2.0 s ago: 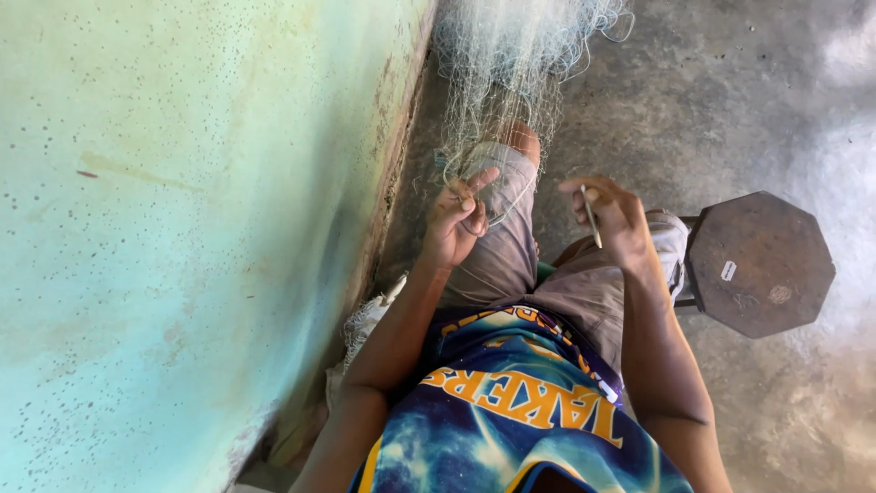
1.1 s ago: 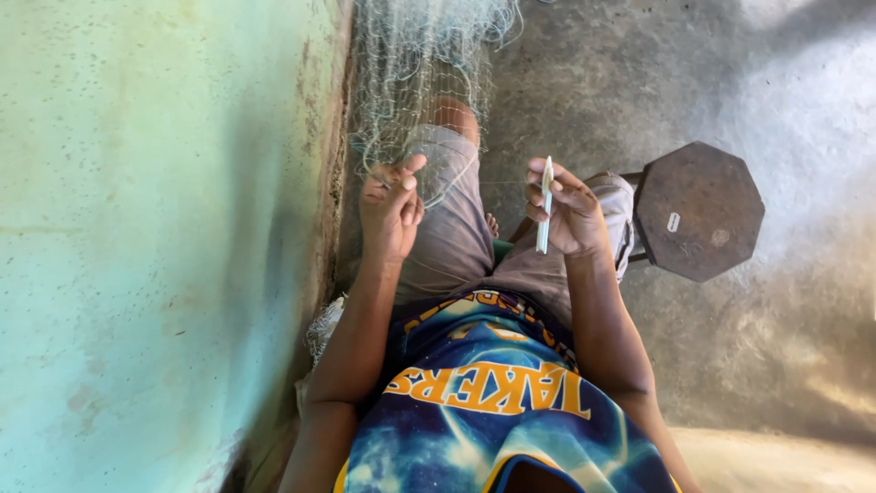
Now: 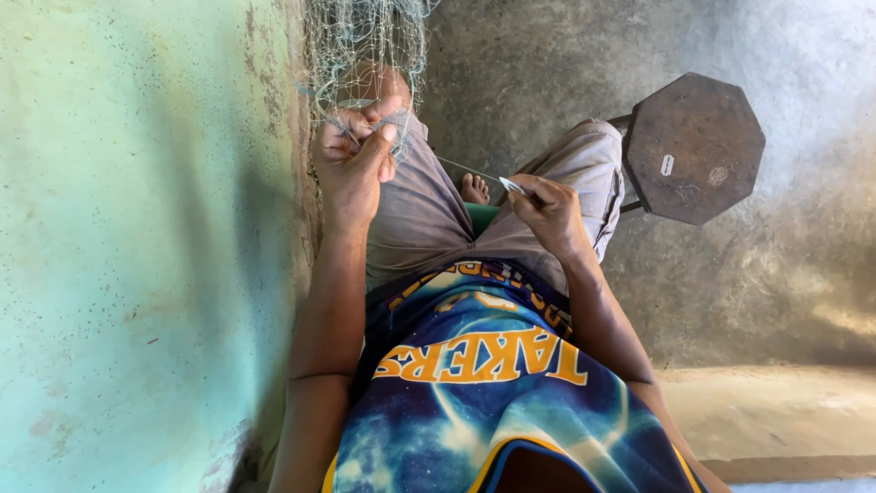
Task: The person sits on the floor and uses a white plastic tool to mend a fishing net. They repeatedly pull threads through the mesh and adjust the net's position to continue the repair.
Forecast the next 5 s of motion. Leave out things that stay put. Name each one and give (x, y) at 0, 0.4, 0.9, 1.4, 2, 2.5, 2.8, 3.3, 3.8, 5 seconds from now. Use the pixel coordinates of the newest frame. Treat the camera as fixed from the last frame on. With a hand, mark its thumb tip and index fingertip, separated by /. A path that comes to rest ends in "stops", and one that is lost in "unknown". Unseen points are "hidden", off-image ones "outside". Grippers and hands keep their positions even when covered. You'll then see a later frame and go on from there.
white plastic netting needle: (520, 192) (563, 167) (446, 111) (404, 124) (393, 147) (509, 128) (447, 267) (398, 294) (453, 161) (418, 131)
pale blue fishing net: (367, 52) (355, 34) (344, 8) (341, 6) (352, 3) (351, 22) (364, 32) (367, 40) (365, 26) (373, 13)
left hand: (390, 129)/(370, 136) (370, 141)/(361, 150) (375, 154)/(366, 157) (386, 160)/(376, 160) (397, 170)/(390, 165) (378, 163)/(378, 160) (383, 158)/(389, 163) (405, 166)/(404, 170) (393, 151)/(392, 155) (408, 151)/(409, 158)
right hand: (508, 197)/(510, 183) (570, 153)/(572, 148) (445, 114)/(435, 101) (414, 117)/(404, 113) (394, 155)/(382, 113) (502, 129)/(487, 124) (412, 266)/(400, 250) (381, 290)/(360, 255) (453, 174)/(462, 153) (411, 139)/(413, 121)

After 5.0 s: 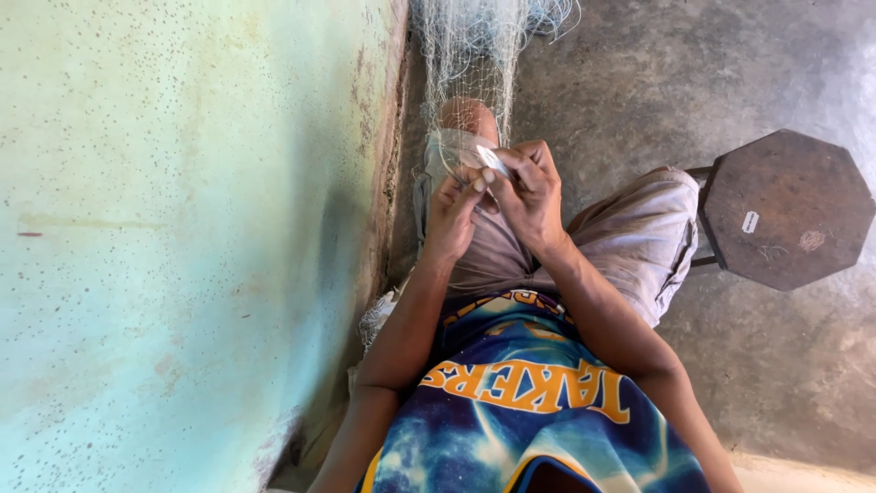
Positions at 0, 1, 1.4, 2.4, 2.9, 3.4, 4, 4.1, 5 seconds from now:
white plastic netting needle: (497, 164) (635, 185) (616, 275) (663, 293) (633, 220) (634, 193) (317, 208) (311, 211) (511, 175)
pale blue fishing net: (471, 62) (462, 81) (458, 90) (456, 90) (435, 67) (434, 61) (448, 41) (451, 42) (461, 68)
left hand: (484, 181)/(483, 187) (467, 180)/(462, 184) (460, 183)/(463, 190) (477, 201)/(456, 200) (421, 175)/(420, 164) (429, 182)/(418, 186) (456, 181)/(441, 179) (459, 181)/(443, 181) (474, 178)/(453, 187)
right hand: (490, 171)/(493, 155) (593, 193)/(589, 184) (564, 274)/(561, 266) (599, 289)/(595, 288) (572, 216)/(568, 213) (577, 189)/(570, 188) (336, 156)/(337, 174) (332, 179)/(321, 175) (507, 183)/(512, 167)

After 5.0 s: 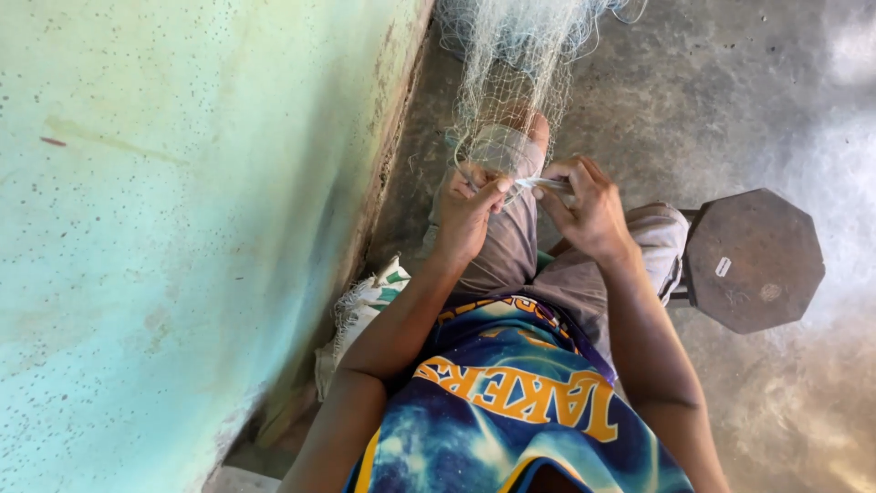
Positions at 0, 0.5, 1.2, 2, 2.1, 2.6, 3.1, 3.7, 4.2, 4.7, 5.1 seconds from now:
white plastic netting needle: (542, 183) (521, 179) (515, 177) (613, 196) (579, 194) (536, 184) (527, 181) (513, 176) (554, 204) (544, 268) (524, 332)
pale blue fishing net: (517, 68) (520, 69) (522, 69) (518, 73) (516, 75) (519, 80) (520, 77) (524, 65) (523, 69) (521, 82) (520, 90)
right hand: (537, 191)/(545, 176) (523, 186)/(529, 178) (508, 185)/(514, 178) (628, 202)/(606, 178) (584, 204)/(563, 188) (545, 189)/(547, 180) (533, 185)/(536, 180) (522, 178)/(524, 167) (553, 221)/(540, 208) (517, 273)/(508, 265) (517, 320)/(500, 312)

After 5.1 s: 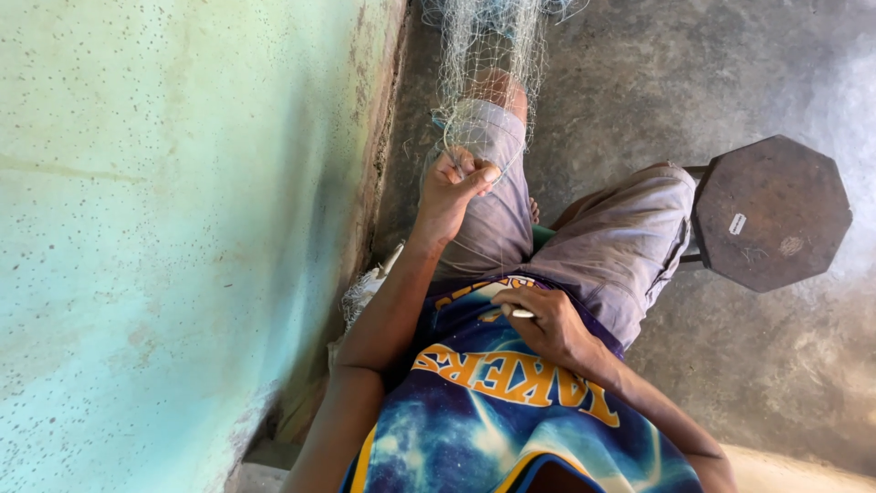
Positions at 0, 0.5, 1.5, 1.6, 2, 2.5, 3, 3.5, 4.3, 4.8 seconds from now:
white plastic netting needle: (520, 314) (503, 339) (513, 341) (537, 329) (653, 316) (774, 292) (690, 242) (678, 256) stops
pale blue fishing net: (490, 62) (488, 69) (491, 55) (489, 49) (505, 29) (575, 6) (601, 13) (612, 14) (602, 12) (556, 28)
small razor blade: (736, 223) (736, 223) (736, 223) (736, 223) (736, 223) (736, 223) (736, 223) (736, 223) (715, 231) (611, 212)
left hand: (493, 171)/(470, 168) (483, 192)/(466, 183) (482, 158)/(456, 161) (475, 151)/(452, 158) (494, 174)/(463, 172) (521, 170)/(486, 174) (528, 169)/(497, 175) (529, 164)/(502, 170) (527, 167)/(500, 174) (545, 177)/(518, 182)
right hand: (508, 304)/(490, 297) (496, 334)/(483, 323) (498, 337)/(489, 331) (519, 326)/(503, 321) (615, 293)/(601, 289) (799, 271)/(780, 262) (672, 253)/(690, 233) (715, 250)/(722, 240) (720, 240)/(719, 241) (612, 226)/(624, 223)

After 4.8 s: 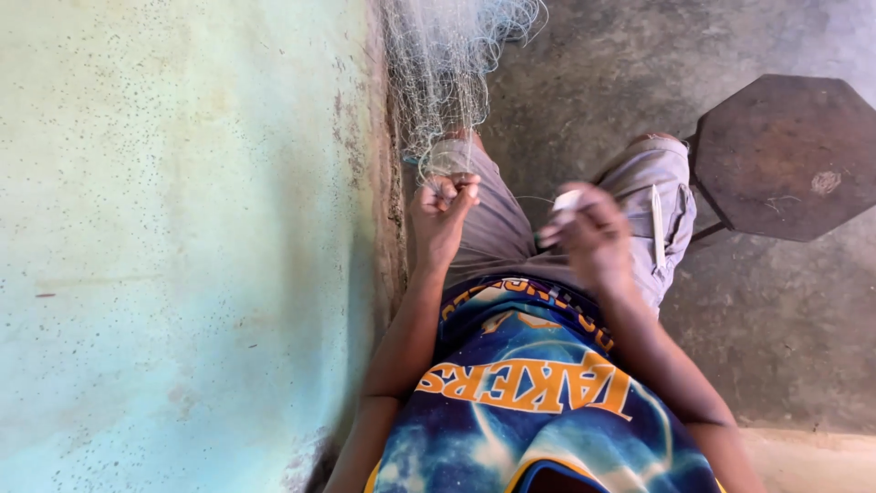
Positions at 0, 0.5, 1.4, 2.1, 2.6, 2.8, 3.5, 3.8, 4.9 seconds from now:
white plastic netting needle: (658, 227) (658, 227) (658, 227) (658, 227) (658, 227) (658, 227) (658, 227) (658, 227) (745, 161)
pale blue fishing net: (438, 68) (438, 76) (433, 90) (432, 93) (431, 92) (426, 89) (436, 64) (443, 54) (412, 87)
small razor blade: (565, 201) (500, 182) (488, 188) (489, 184) (486, 186) (482, 197) (693, 216) (760, 212) (760, 212)
left hand: (476, 187)/(455, 198) (491, 185)/(468, 195) (484, 188)/(462, 198) (481, 191)/(463, 199) (471, 193)/(455, 198) (467, 194)/(449, 200) (412, 193)/(393, 197) (411, 194)/(391, 201) (397, 208)/(396, 207)
right hand: (564, 215)/(571, 209) (501, 185)/(501, 176) (489, 189)/(486, 189) (491, 184)/(490, 186) (487, 185)/(486, 187) (484, 200)/(483, 197) (704, 221)/(701, 212) (787, 185)/(807, 188) (778, 154)/(780, 145)

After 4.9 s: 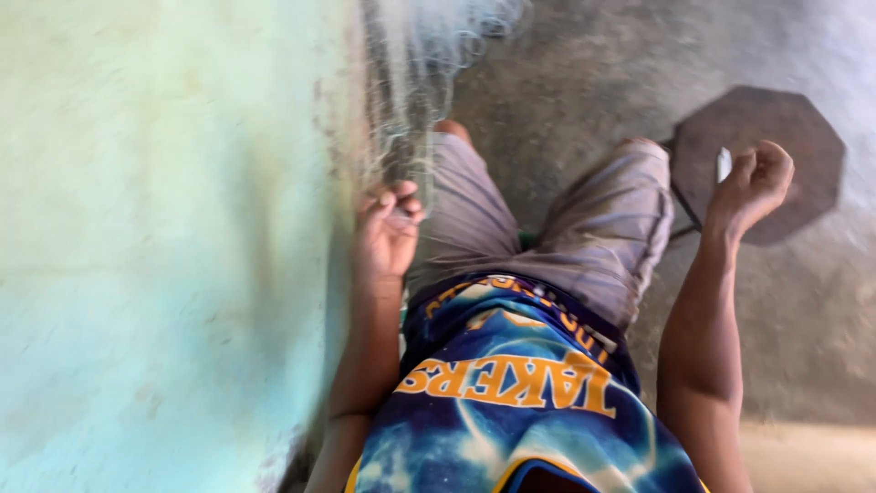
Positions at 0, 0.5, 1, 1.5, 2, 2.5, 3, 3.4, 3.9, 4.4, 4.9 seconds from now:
white plastic netting needle: (724, 166) (719, 190) stops
pale blue fishing net: (411, 75) (425, 64) (496, 88) (504, 90) (514, 94) (518, 123) (504, 135) (496, 126) (482, 132) (495, 99) (501, 104)
left hand: (391, 201)/(389, 200) (370, 210)/(377, 194) (423, 195)/(434, 185) (457, 213)/(467, 211) (455, 216)/(459, 214) (452, 213)/(454, 214) (498, 268)/(499, 240) (474, 230)/(474, 219) (454, 249)/(453, 251) (446, 214)/(456, 205) (442, 203)/(448, 207)
right hand: (754, 160)/(756, 152) (519, 129)/(503, 129) (636, 156)/(620, 150) (629, 203)/(619, 196) (647, 193)/(641, 189) (644, 199)/(640, 196) (598, 212)/(603, 208) (572, 215)/(575, 210) (557, 218)/(555, 222) (593, 202)/(584, 199) (598, 201)/(590, 200)

